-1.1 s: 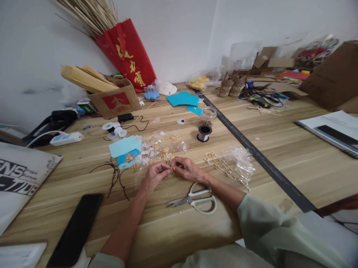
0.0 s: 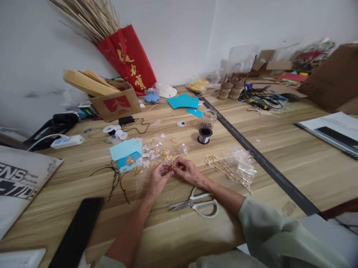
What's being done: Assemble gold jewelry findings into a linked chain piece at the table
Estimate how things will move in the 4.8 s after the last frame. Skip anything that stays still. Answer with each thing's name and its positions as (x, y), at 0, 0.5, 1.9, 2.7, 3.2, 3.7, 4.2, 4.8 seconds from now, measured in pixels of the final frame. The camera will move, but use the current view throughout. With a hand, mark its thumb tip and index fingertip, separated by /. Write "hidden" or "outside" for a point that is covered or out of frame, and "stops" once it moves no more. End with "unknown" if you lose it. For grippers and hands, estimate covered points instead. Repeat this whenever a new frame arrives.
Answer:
gold chain strand with ring: (173, 167) (173, 168) (177, 166) (173, 171) (173, 170) (175, 172) (180, 171) (182, 164)
left hand: (175, 172)/(171, 167) (172, 171)/(173, 168) (175, 172)/(176, 167) (173, 173)/(175, 179) (172, 173)/(173, 179) (176, 174)/(177, 179) (176, 178)/(177, 177) (169, 173)/(169, 171)
right hand: (173, 169)/(174, 169) (174, 169)/(174, 164) (184, 163)/(184, 165) (178, 167)/(176, 170) (177, 170)/(175, 171) (178, 172)/(175, 175) (186, 168)/(184, 169) (196, 161)/(195, 163)

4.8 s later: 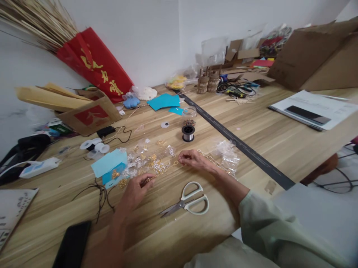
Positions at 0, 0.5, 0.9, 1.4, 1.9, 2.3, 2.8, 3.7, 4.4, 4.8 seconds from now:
gold chain strand with ring: (168, 168) (167, 168) (168, 168) (170, 166) (176, 163) (178, 163) (179, 164) (179, 144) (182, 152) (180, 158)
left hand: (156, 180)/(156, 177) (146, 178)/(148, 177) (144, 179)/(148, 176) (149, 181)/(151, 177) (146, 171)/(145, 164) (151, 152)/(149, 146) (165, 140)/(167, 136) (175, 150)/(181, 136) (175, 152)/(178, 140) (177, 145)/(176, 149)
right hand: (182, 162)/(180, 164) (183, 161)/(182, 163) (184, 161)/(183, 163) (186, 160)/(185, 162) (185, 161)/(183, 162) (184, 164)/(181, 165) (181, 170)/(179, 166) (184, 143)/(182, 149) (180, 141)/(179, 146) (177, 141)/(176, 143)

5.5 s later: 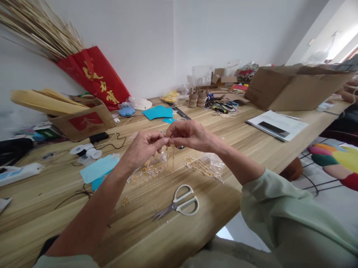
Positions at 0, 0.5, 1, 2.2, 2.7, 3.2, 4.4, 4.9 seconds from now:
gold chain strand with ring: (172, 158) (172, 161) (167, 168) (167, 157) (174, 159) (181, 159) (171, 158) (168, 157)
left hand: (169, 140)/(166, 149) (169, 142)/(169, 150) (164, 146)/(169, 153) (174, 170)/(177, 166) (170, 171)/(178, 172) (178, 179)/(180, 173) (175, 175)/(180, 169) (173, 175)/(178, 170)
right hand: (169, 143)/(167, 141) (170, 145)/(169, 144) (165, 143)/(167, 145) (162, 128)/(165, 132) (177, 121)/(179, 124) (185, 123)/(185, 127) (166, 121)/(169, 125) (160, 122)/(164, 125)

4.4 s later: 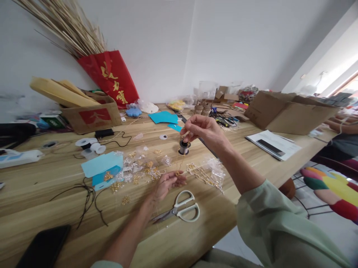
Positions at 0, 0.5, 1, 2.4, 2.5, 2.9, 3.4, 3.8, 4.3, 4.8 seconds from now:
gold chain strand with ring: (181, 160) (178, 159) (179, 162) (177, 158) (177, 158) (177, 158) (182, 157) (191, 167) (200, 171) (197, 179)
left hand: (180, 178)/(184, 173) (178, 178)/(182, 174) (180, 179)/(184, 177) (172, 175)/(176, 172) (172, 175)/(176, 172) (174, 175)/(175, 172) (172, 173)/(171, 171) (174, 171)/(175, 170) (182, 164)/(181, 163) (181, 166)/(182, 165)
right hand: (187, 125)/(186, 129) (182, 125)/(183, 128) (181, 124)/(181, 128) (186, 123)/(186, 127) (186, 124)/(187, 127) (188, 125)/(188, 129) (201, 133)/(200, 136) (217, 152)/(216, 155) (227, 172)/(225, 174) (218, 190)/(217, 193)

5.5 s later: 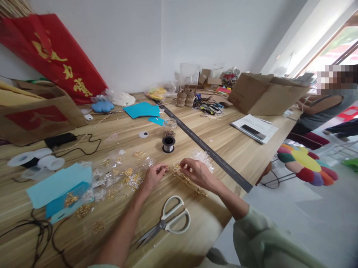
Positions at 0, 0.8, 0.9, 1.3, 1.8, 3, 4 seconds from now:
multi-strand gold chain piece: (178, 170) (191, 182) (191, 182) (190, 183) (189, 179) stops
right hand: (183, 170)/(181, 169) (166, 170)/(165, 168) (166, 170)/(165, 168) (168, 169)/(166, 170) (167, 167)/(167, 167) (169, 163)/(170, 164) (168, 161)/(170, 164)

